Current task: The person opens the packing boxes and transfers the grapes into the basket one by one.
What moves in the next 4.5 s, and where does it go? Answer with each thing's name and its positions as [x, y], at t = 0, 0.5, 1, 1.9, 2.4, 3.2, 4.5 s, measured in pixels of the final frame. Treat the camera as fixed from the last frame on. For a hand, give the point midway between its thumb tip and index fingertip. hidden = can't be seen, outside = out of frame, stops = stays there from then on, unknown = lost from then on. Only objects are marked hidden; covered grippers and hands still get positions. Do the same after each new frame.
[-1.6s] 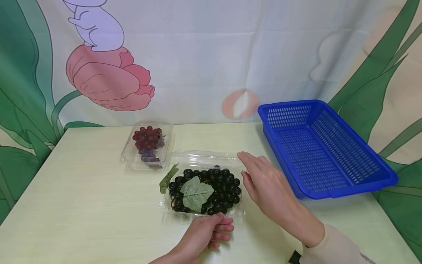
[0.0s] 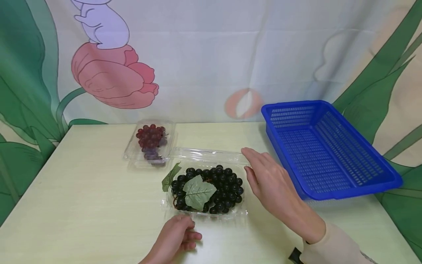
clear plastic clamshell box: [207, 183] [207, 182] [208, 180] [209, 174] [210, 172] [211, 169] [209, 175]
left hand: [191, 211] [166, 200] [166, 192] stops
right hand: [236, 156] [236, 155] [237, 149] [241, 135] [242, 130] [237, 135] [229, 151]

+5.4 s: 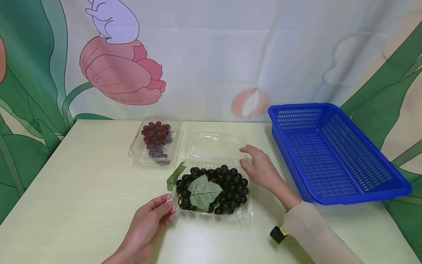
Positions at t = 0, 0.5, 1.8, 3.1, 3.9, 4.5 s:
right hand: [233, 152] [229, 152] [203, 166] [178, 189] [179, 196] [180, 197]

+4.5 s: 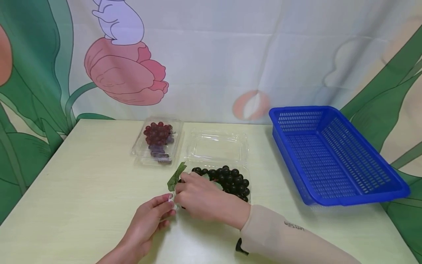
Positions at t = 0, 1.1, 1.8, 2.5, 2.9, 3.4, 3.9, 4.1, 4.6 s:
right hand: [182, 196] [182, 196] [183, 193] [188, 183] [190, 181] [194, 176] [198, 171] [199, 170] [203, 165]

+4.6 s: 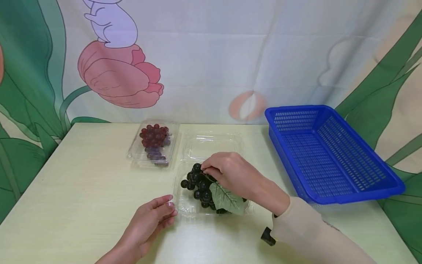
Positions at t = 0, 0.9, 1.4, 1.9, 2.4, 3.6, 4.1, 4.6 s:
bunch of black grapes with leaves: [212, 189] [214, 181] [218, 177] [221, 172] [222, 166] [225, 155] [234, 147] [253, 134]
right hand: [199, 167] [208, 155] [212, 149] [215, 141] [218, 133] [225, 119] [234, 107] [255, 92]

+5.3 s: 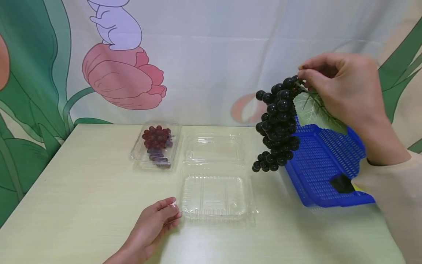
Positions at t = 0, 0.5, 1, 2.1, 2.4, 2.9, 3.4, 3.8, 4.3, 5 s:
bunch of black grapes with leaves: [278, 123] [296, 115] [314, 110] [345, 109] [345, 110] [344, 111] [341, 110] [338, 110] [335, 106] [334, 120]
right hand: [285, 79] [307, 68] [326, 59] [361, 56] [359, 61] [353, 69] [347, 72] [345, 74] [344, 70] [338, 85]

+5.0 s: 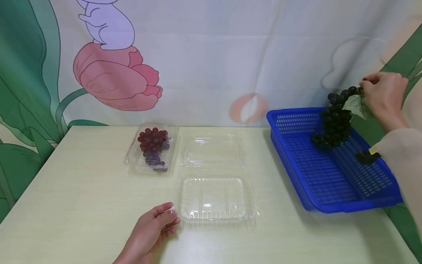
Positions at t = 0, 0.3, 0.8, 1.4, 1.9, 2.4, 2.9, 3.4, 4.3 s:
bunch of black grapes with leaves: [337, 120] [336, 123] [337, 128] [338, 136] [343, 150] [342, 164] [341, 167] [338, 167] [332, 164]
right hand: [341, 84] [341, 89] [344, 99] [347, 111] [346, 123] [338, 138] [333, 141] [328, 141] [332, 145]

